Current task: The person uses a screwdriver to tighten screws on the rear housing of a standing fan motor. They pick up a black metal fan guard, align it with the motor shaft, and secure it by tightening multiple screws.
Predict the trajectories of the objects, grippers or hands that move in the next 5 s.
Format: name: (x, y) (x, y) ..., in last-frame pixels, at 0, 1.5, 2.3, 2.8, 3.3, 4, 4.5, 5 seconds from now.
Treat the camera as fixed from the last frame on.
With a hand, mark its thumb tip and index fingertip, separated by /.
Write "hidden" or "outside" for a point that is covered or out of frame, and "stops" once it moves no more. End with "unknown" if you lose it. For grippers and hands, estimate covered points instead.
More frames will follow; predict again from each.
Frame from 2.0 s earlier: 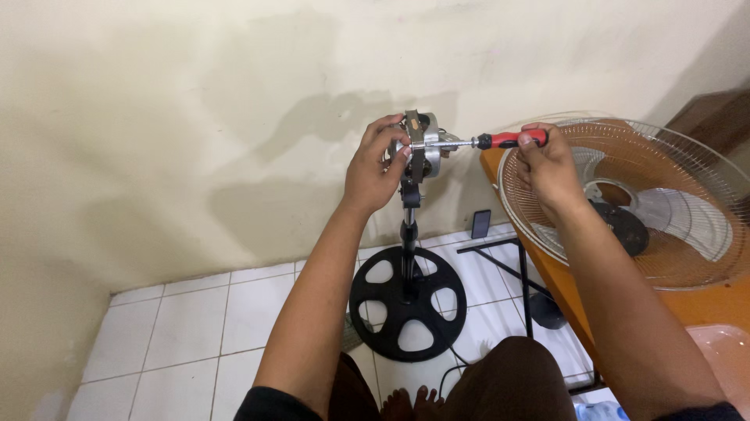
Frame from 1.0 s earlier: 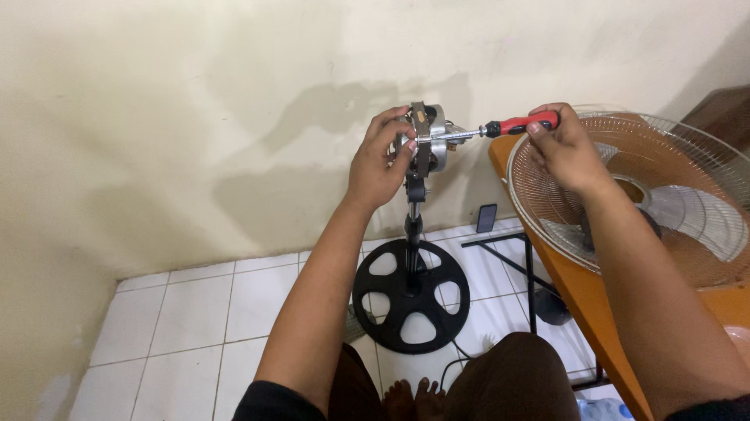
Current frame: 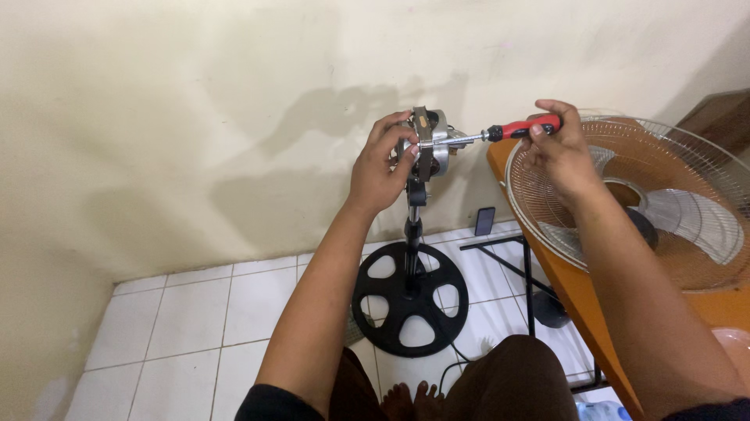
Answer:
right hand: (532, 126)/(539, 106) (538, 119)/(533, 117) (535, 127)/(536, 112) (534, 125)/(534, 114) (530, 140)/(543, 114) (524, 129)/(527, 134) (522, 134)/(531, 120) (525, 132)/(534, 115)

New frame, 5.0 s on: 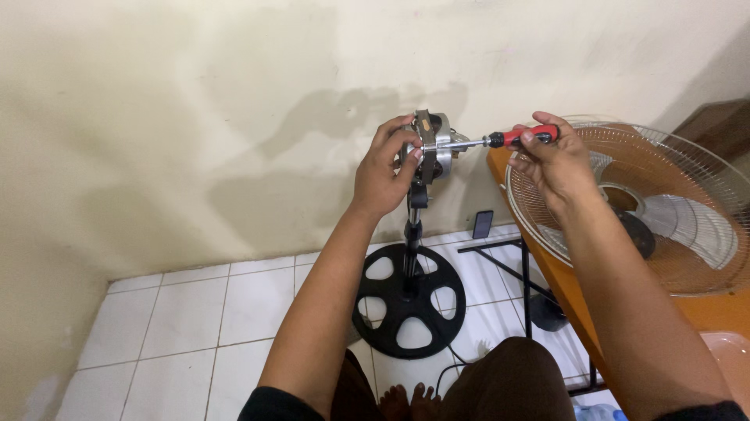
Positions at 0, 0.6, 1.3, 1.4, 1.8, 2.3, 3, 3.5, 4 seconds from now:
right hand: (528, 133)/(536, 116) (528, 132)/(534, 115) (531, 129)/(547, 103) (533, 127)/(547, 102) (531, 128)/(540, 107) (535, 141)/(544, 116) (537, 134)/(542, 120) (537, 135)/(543, 122) (534, 135)/(549, 110)

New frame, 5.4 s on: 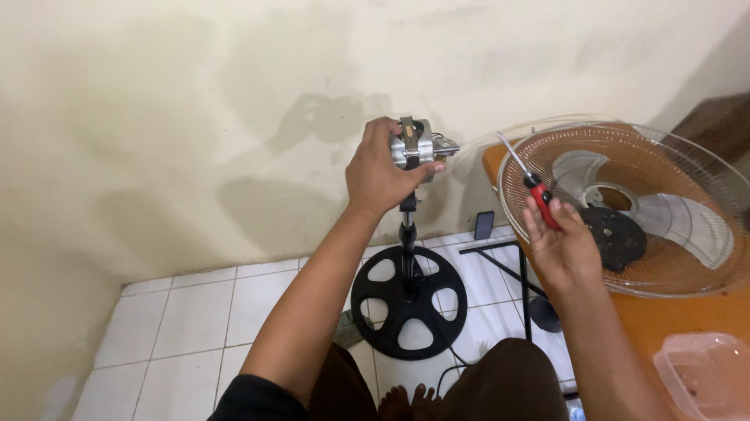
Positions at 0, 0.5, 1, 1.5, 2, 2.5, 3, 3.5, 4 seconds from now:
red and black screwdriver: (533, 184) (517, 232) (503, 236) (519, 171) (475, 149) (491, 165) (497, 164) (491, 154) (482, 156)
silver fan motor on stand: (414, 146) (417, 151) (418, 156) (424, 157) (423, 163) stops
left hand: (440, 171)/(395, 135) (424, 180)/(410, 138) (410, 177)/(405, 126) (403, 173)/(417, 115) (397, 174)/(427, 138) (401, 175)/(427, 141) (397, 180)/(427, 146) stops
right hand: (554, 202)/(559, 204) (535, 254)/(531, 243) (503, 261)/(484, 239) (481, 180)/(500, 193) (448, 170)/(448, 141) (461, 198)/(486, 178) (471, 181)/(498, 183) (470, 172)/(481, 173) (469, 171)/(475, 174)

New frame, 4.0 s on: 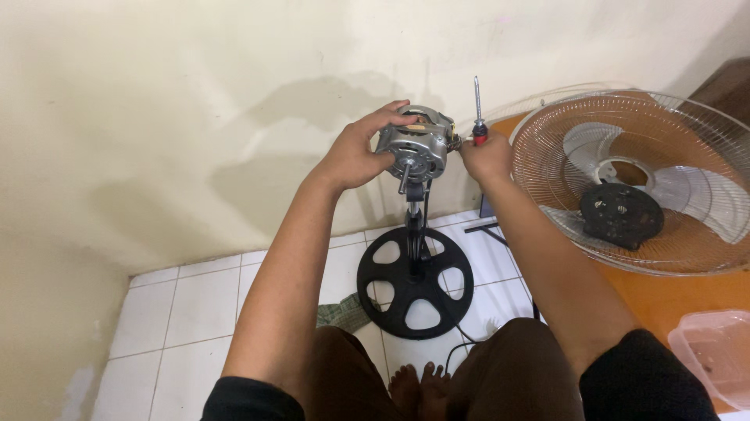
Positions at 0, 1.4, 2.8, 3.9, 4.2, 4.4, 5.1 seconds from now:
red and black screwdriver: (479, 126) (486, 214) (621, 355) (579, 256) (588, 239) (587, 240) (577, 238)
silver fan motor on stand: (417, 143) (421, 139) (399, 139) stops
round black perforated metal plate: (621, 215) (621, 215) (621, 215) (624, 220) (596, 223) (596, 224) (610, 218)
left hand: (390, 160)/(415, 121) (440, 154)/(445, 116) (634, 367)/(632, 352) (585, 243)/(585, 239) (596, 222)/(596, 219) (593, 221)/(594, 220) (588, 215)/(594, 220)
right hand: (467, 143)/(474, 146) (482, 218)/(469, 213) (614, 372)/(634, 357) (636, 256)/(676, 211) (606, 265)/(634, 191) (602, 264)/(632, 189) (616, 258)/(644, 180)

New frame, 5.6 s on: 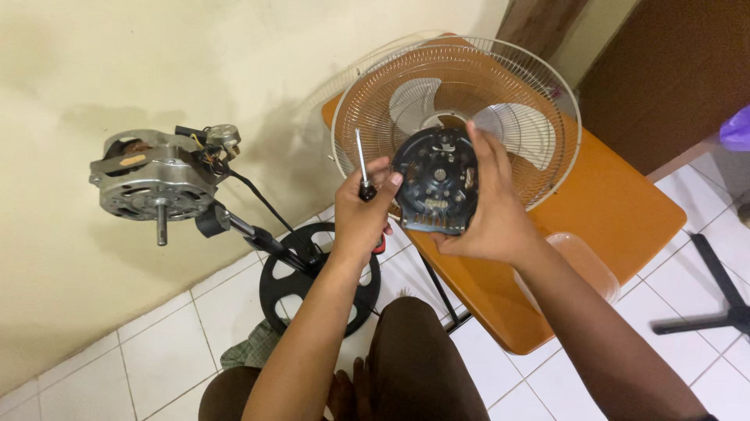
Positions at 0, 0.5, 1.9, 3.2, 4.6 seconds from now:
red and black screwdriver: (368, 192) (289, 276) (153, 257) (163, 225) (169, 226)
round black perforated metal plate: (436, 179) (372, 249) (218, 209) (218, 180) (221, 183)
left hand: (394, 181)/(387, 166) (319, 258)/(315, 247) (178, 227)/(169, 221) (182, 199)/(170, 189) (189, 201)/(177, 189)
right hand: (438, 238)/(476, 124) (412, 253)/(416, 212) (263, 198)/(258, 180) (263, 173)/(268, 154) (263, 183)/(269, 157)

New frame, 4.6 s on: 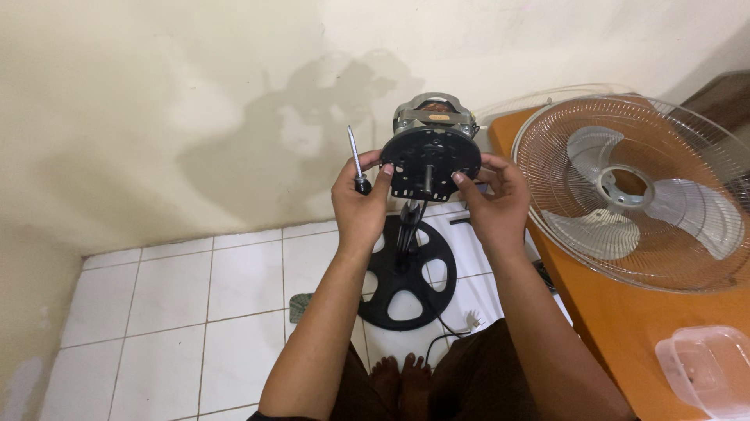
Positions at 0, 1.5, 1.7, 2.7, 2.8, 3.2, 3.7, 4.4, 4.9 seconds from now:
red and black screwdriver: (362, 182) (368, 251) (376, 254) (569, 319) (586, 329) (655, 362) (670, 367) (661, 358) (663, 359)
round black perforated metal plate: (430, 164) (416, 178) (416, 178) (416, 178) (416, 178) (416, 178) hidden hidden hidden
left hand: (389, 168)/(382, 154) (402, 238)/(392, 215) (410, 241)/(401, 221) (610, 329)/(606, 309) (628, 340)/(623, 320) (701, 383)/(695, 363) (713, 389)/(706, 368) (701, 376)/(694, 358) (704, 377)/(696, 359)
right hand: (456, 177)/(473, 157) (561, 236)/(574, 220) (572, 249)/(587, 234) (721, 362)/(739, 355) (745, 380)/outside outside (745, 401)/outside (713, 406)/(705, 403) (714, 398)/(707, 396)

